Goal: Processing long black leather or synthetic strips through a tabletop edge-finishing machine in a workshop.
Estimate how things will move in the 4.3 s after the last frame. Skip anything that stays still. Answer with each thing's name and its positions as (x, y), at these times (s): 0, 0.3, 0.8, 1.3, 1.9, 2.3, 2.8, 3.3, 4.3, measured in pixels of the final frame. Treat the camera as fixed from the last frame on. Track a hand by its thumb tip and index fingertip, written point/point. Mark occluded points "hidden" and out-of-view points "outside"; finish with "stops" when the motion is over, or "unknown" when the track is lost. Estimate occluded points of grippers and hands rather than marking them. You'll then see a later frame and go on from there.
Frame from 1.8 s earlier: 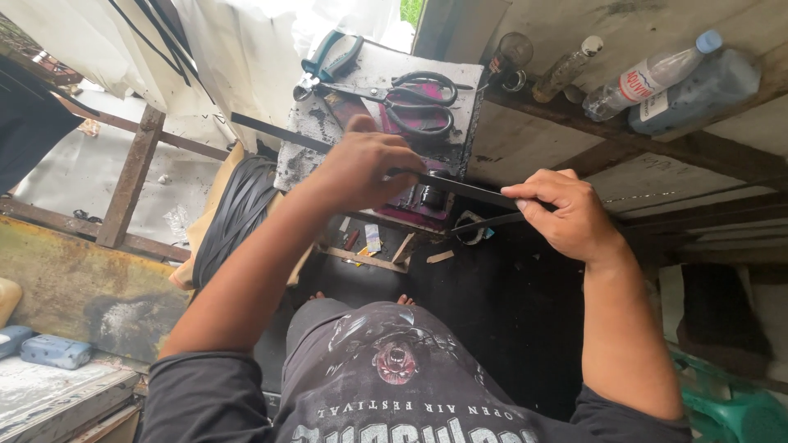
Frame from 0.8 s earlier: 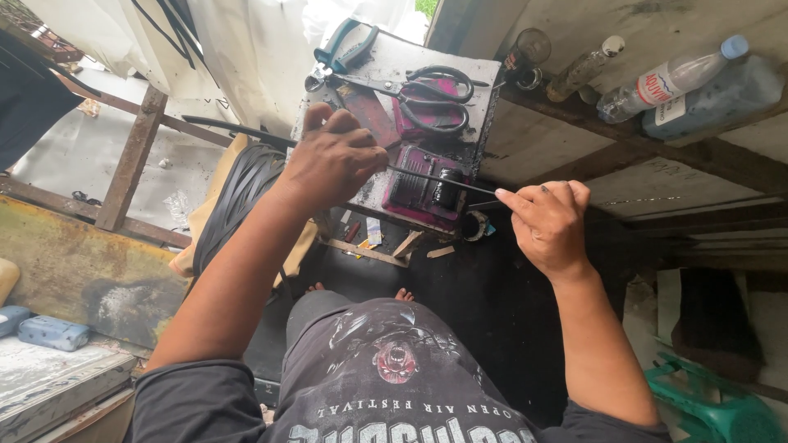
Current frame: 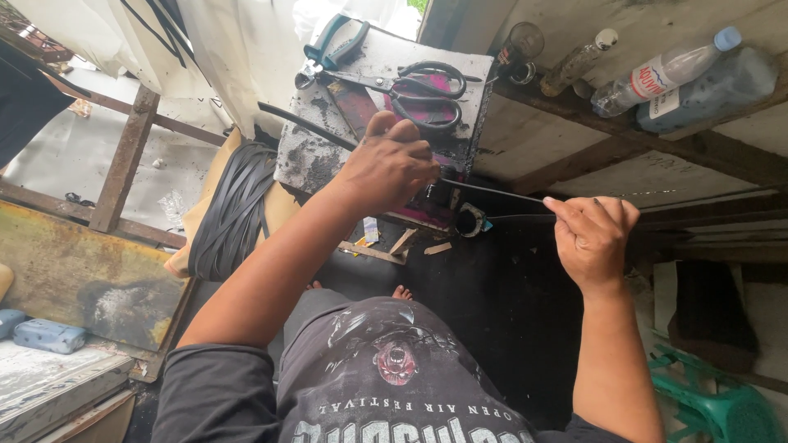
long black leather strip: (492, 190) (498, 192) (511, 203) (470, 185) (396, 164) (427, 174) (493, 188) (518, 198) (486, 191)
left hand: (433, 180)/(427, 179) (440, 180)/(437, 178) (459, 181)/(457, 176) (417, 169)/(419, 163) (343, 147)/(343, 153) (364, 157)/(364, 162) (415, 172)/(413, 172) (445, 182)/(443, 179) (399, 173)/(399, 167)
right hand: (565, 211)/(547, 206) (565, 212)/(553, 205) (561, 209)/(543, 201) (515, 199)/(502, 188) (480, 186)/(460, 178) (499, 193)/(480, 186) (544, 205)/(527, 202) (559, 212)/(547, 205) (534, 200)/(521, 192)

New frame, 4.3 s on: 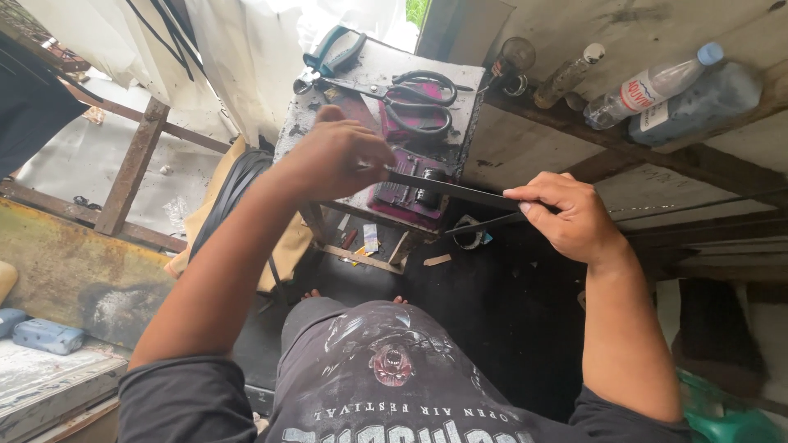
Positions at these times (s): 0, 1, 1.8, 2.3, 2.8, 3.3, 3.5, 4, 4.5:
long black leather strip: (474, 194) (399, 171) (488, 197) (502, 200) (513, 202) (533, 209) (547, 216) (579, 226) (590, 206)
left hand: (390, 175)/(390, 169) (322, 148)/(323, 157) (393, 175)/(394, 177) (400, 174)/(399, 177) (407, 179)/(408, 180) (420, 181)/(414, 188) (433, 185)/(426, 193) (452, 189)/(445, 192) (441, 173)/(440, 178)
right hand: (522, 205)/(509, 196) (475, 191)/(460, 186) (541, 215)/(525, 211) (551, 216)/(537, 213) (567, 222)/(551, 216) (583, 228)/(569, 221) (598, 234)/(583, 227) (627, 240)/(617, 232) (643, 205)/(629, 203)

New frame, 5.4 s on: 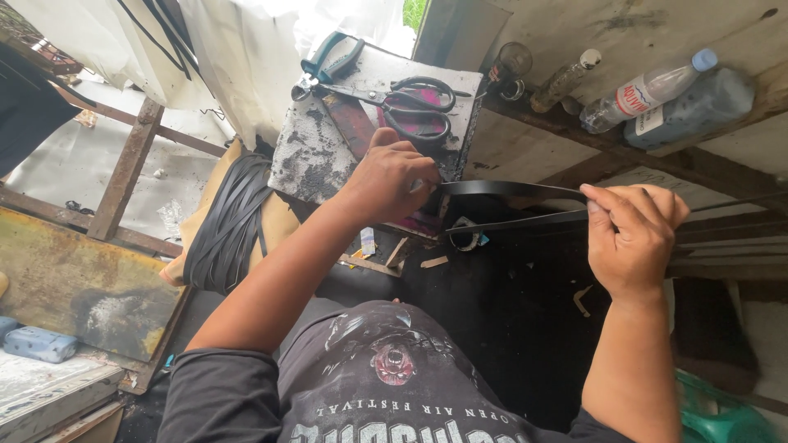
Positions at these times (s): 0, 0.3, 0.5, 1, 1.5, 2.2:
long black leather strip: (554, 192) (565, 197) (580, 187) (583, 197) (582, 212) (584, 253)
left hand: (425, 181)/(428, 189) (440, 191)/(447, 196) (454, 199)/(456, 201) (457, 200)/(459, 203) (456, 203)/(459, 201) (486, 242)/(489, 240)
right hand: (596, 194)/(583, 192) (605, 205)/(594, 198) (610, 219)/(605, 206) (607, 243)/(605, 225) (601, 249)/(583, 237) (613, 262)/(585, 248)

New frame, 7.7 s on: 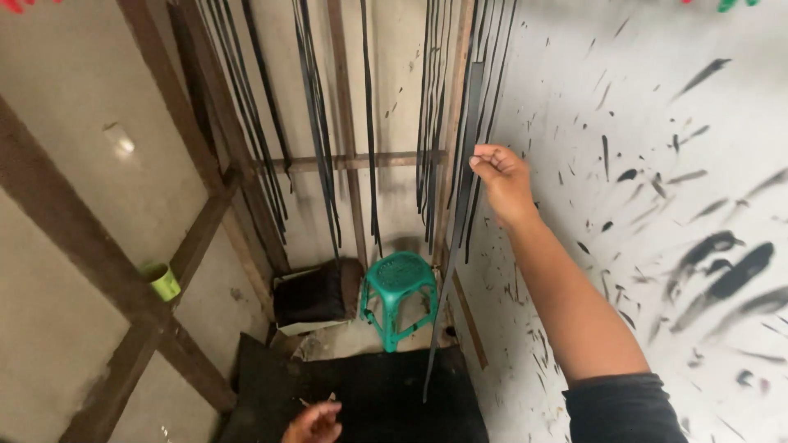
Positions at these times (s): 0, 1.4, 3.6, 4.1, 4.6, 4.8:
long black leather strip: (461, 209) (473, 111) (471, 88) (472, 81) stops
left hand: (339, 408)/(341, 391) outside unknown
right hand: (474, 160)/(473, 150) (482, 75)/(483, 68) (481, 17)/(475, 5) (480, 15)/(474, 7) (474, 18)/(468, 8) (469, 17)/(462, 6)

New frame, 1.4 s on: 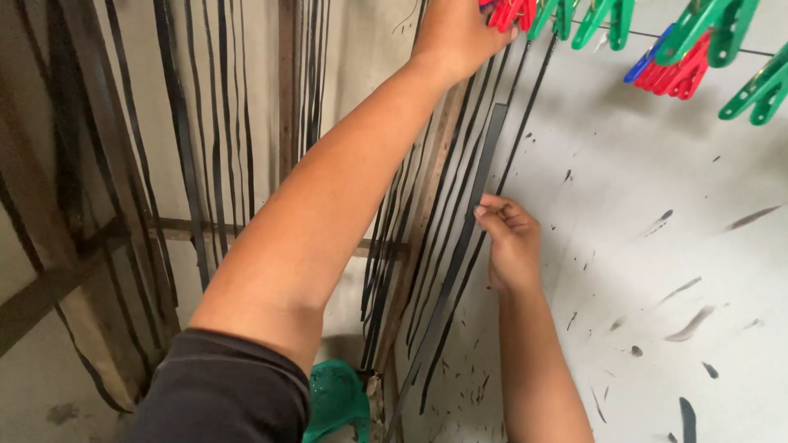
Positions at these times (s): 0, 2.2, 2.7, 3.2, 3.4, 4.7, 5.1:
long black leather strip: (458, 258) (461, 224) (462, 208) (461, 210) (456, 203) hidden hidden
right hand: (481, 209)/(483, 198) (492, 127)/(485, 107) (489, 122)/(482, 108) (479, 122)/(472, 107) (471, 119)/(463, 102) unknown

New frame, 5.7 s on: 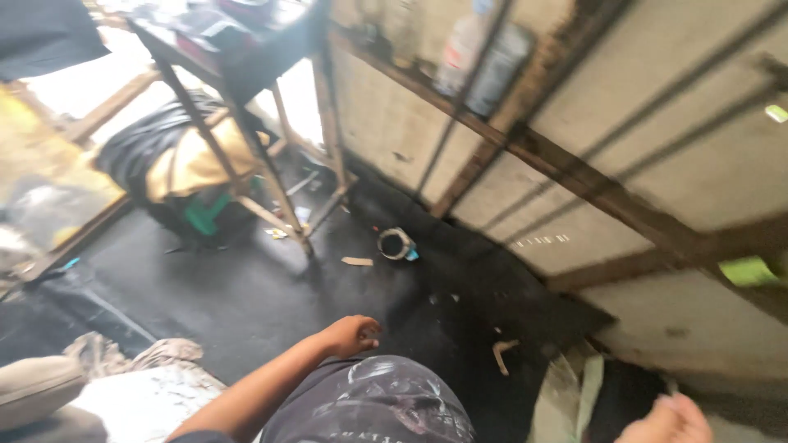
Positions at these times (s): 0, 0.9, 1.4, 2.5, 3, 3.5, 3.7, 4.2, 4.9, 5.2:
long black leather strip: hidden hidden hidden hidden (125, 116) (131, 104) (122, 113) (93, 72) (83, 10) (98, 25)
left hand: (377, 344)/(380, 333) (267, 233)/(266, 227) (186, 179)/(187, 178) (124, 142)/(121, 144) (91, 131)/(102, 136) (117, 141)/(128, 138) (126, 127)/(130, 118) (90, 79)/(91, 70) (92, 41)/(102, 33) (107, 46)/(125, 47)
right hand: (668, 401)/(682, 402) (348, 147)/(356, 126) (263, 144)/(278, 121) unknown

